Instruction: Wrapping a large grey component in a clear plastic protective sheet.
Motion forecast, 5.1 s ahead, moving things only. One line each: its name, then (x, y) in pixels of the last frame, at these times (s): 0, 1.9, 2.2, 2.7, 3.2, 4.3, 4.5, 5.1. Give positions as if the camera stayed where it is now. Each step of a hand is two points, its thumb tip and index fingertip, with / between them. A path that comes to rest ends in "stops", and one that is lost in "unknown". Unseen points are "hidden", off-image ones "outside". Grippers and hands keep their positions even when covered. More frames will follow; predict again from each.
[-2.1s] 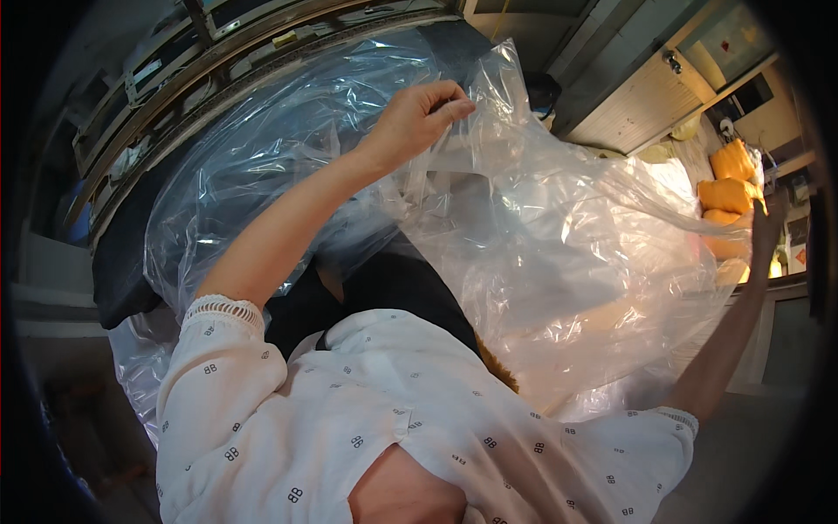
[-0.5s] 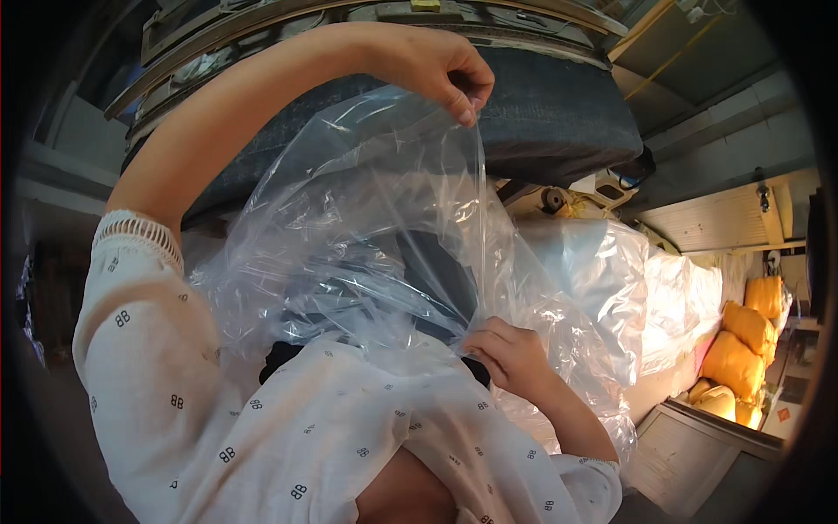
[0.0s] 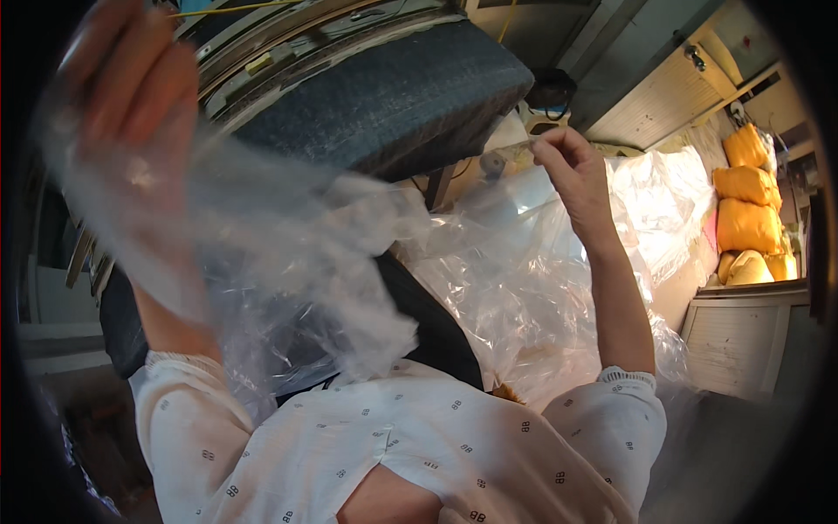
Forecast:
large clear plastic sheet: (360, 262) (510, 308) (448, 222) (326, 238) (310, 259) (228, 263) (286, 213) (338, 245)
left hand: (123, 51)/(129, 38) (79, 283)/(79, 288) (105, 350)/(106, 355) (103, 359)/(106, 360) (95, 314)/(94, 316) (104, 285)/(107, 282) (107, 289)/(108, 287) (99, 306)/(98, 304)
right hand: (536, 150)/(536, 154) (706, 238)/(709, 244) (678, 0)/outside (485, 43)/(493, 27) (328, 330)/(334, 336) (603, 86)/outside (378, 275)/(373, 282) (635, 25)/outside

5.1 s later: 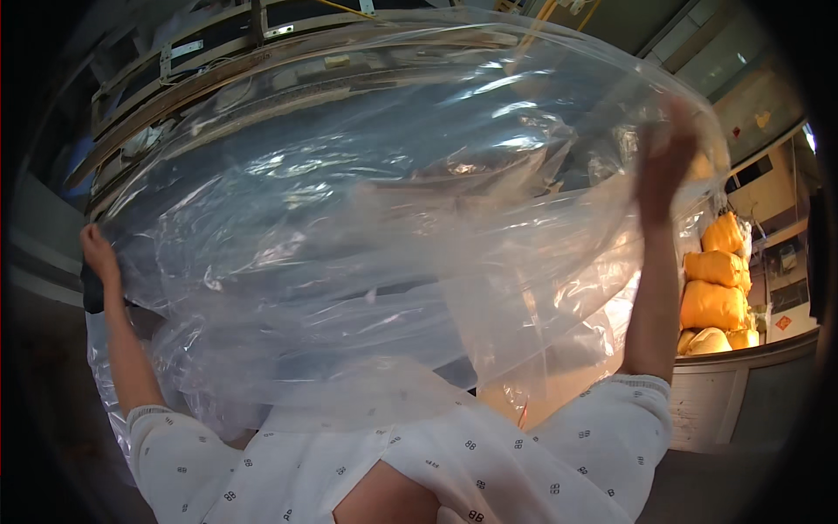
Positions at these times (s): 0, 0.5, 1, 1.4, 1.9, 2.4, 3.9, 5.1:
large clear plastic sheet: (393, 229) (341, 262) (338, 259) (338, 259) (295, 220) (319, 215) (332, 240) (305, 290)
left hand: (92, 227)/(91, 225) (72, 279)/(70, 279) (63, 297)/(60, 297) (58, 345)/(63, 340) (53, 256)/(57, 250) (89, 208)/(90, 209) (162, 152)/(159, 132) (49, 284)/(52, 277)
right hand: (642, 120)/(661, 99) (494, 129)/(503, 112) (488, 117)/(489, 112) (471, 123)/(475, 122) (538, 52)/(538, 50) (489, 71)/(491, 73) (478, 131)/(484, 137) (503, 179)/(490, 186)

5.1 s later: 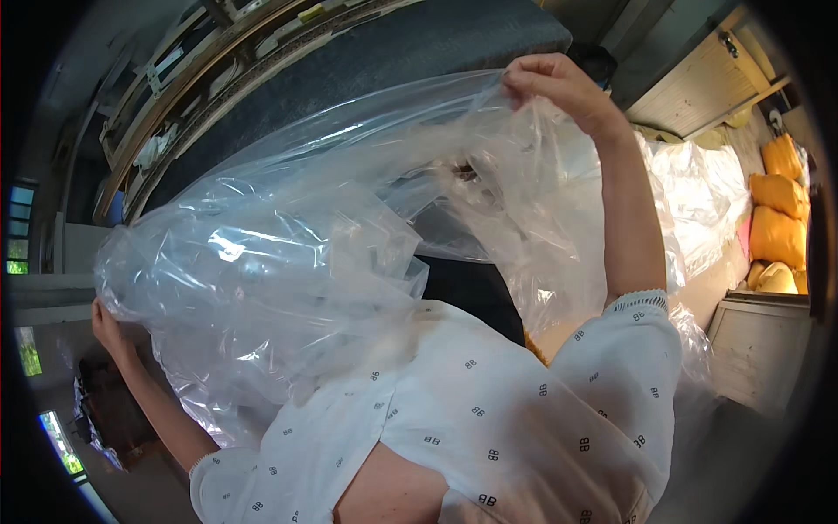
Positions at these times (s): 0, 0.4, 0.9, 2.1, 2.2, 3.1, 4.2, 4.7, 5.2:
large clear plastic sheet: (321, 242) (333, 223) (335, 230) (432, 163) (411, 178) (391, 158) (333, 231) (314, 209) (339, 202)
left hand: (98, 306)/(100, 299) (153, 225)/(160, 233) (151, 221)/(157, 228) (151, 233)/(154, 233) (145, 265)/(145, 264) (143, 245)/(144, 243) (120, 257)/(123, 266) (149, 211)/(152, 212) (152, 213)/(154, 217)
right hand: (509, 77)/(499, 89) (469, 142)/(483, 120) (427, 162)/(433, 152) unknown

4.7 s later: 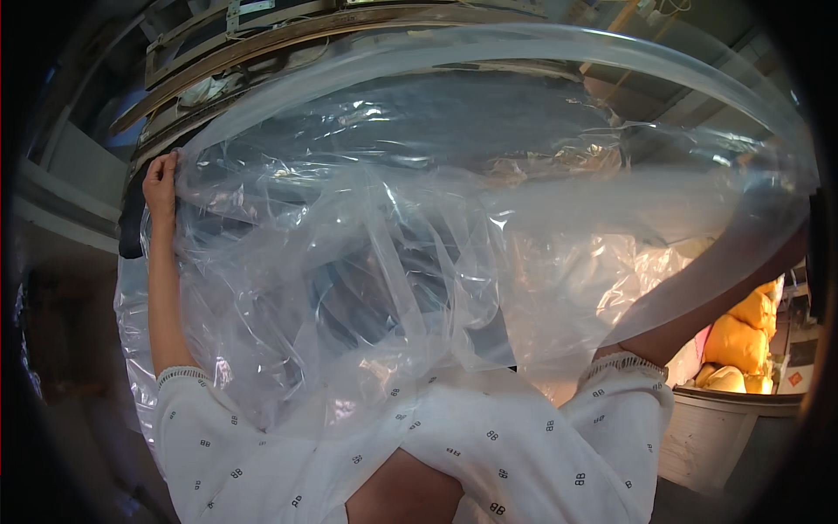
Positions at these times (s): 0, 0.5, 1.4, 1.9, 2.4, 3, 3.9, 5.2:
large clear plastic sheet: (432, 229) (460, 232) (398, 230) (393, 239) (375, 191) (364, 192) (366, 186) (448, 216)
left hand: (167, 156)/(168, 158) (167, 159)/(166, 165) (124, 211)/(124, 209) (96, 231)/(96, 226) (83, 224)/(85, 217) (135, 155)/(136, 153) (124, 160)/(128, 161) (271, 153)/(265, 165)
right hand: (786, 234)/(785, 212) (786, 268)/(785, 258) (561, 114)/(568, 112) (551, 127)/(556, 128) (614, 40)/(613, 39) (535, 65)/(536, 67) (552, 62)/(550, 71) (648, 130)/(648, 116)

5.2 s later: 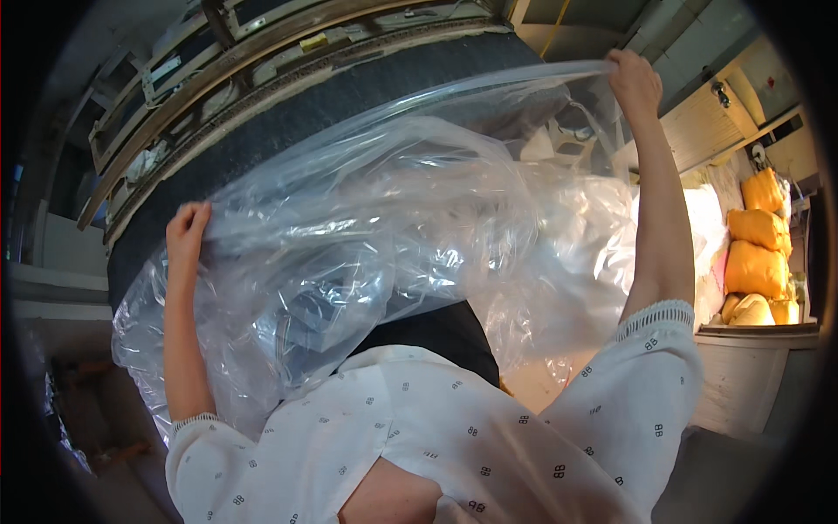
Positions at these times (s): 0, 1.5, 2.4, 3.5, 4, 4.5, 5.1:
large clear plastic sheet: (380, 229) (298, 263) (338, 265) (329, 232) (330, 216) (324, 233) (348, 255)
left hand: (206, 208)/(206, 220) (124, 256)/(125, 260) (145, 224)/(148, 231) (130, 277)/(131, 276) (130, 288)/(130, 281) (109, 332)/(109, 327) (166, 403)/(168, 398)
right hand: (613, 68)/(610, 51) (434, 92)/(437, 69) (626, 245)/(618, 198) (481, 54)/(492, 35) (487, 54)/(484, 54) (432, 60)/(442, 61) (401, 63)/(400, 52)

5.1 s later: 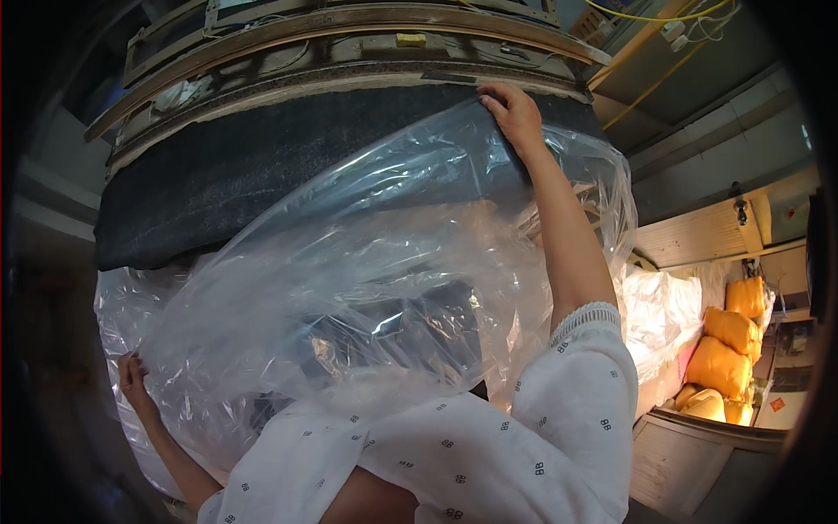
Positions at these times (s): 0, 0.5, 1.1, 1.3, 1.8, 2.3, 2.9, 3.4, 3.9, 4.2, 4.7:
large clear plastic sheet: (380, 275) (347, 244) (347, 217) (346, 219) (343, 225) (319, 241) (327, 221) (211, 274) (219, 356) (229, 400) (242, 442)
left hand: (132, 361)/(135, 356) (110, 191)/(112, 191) (128, 147)/(124, 154) (114, 159)/(118, 160) (117, 160)/(121, 166) (107, 333)/(111, 331) unknown
right hand: (486, 99)/(487, 88) (540, 78)/(544, 81) (533, 73)/(549, 79) (542, 73)/(554, 82) (561, 68)/(554, 82) (506, 313)/(501, 246) (325, 346)/(310, 308) (215, 409)/(190, 393) (266, 164)/(249, 150) (397, 120)/(387, 114) (427, 113)/(417, 107)

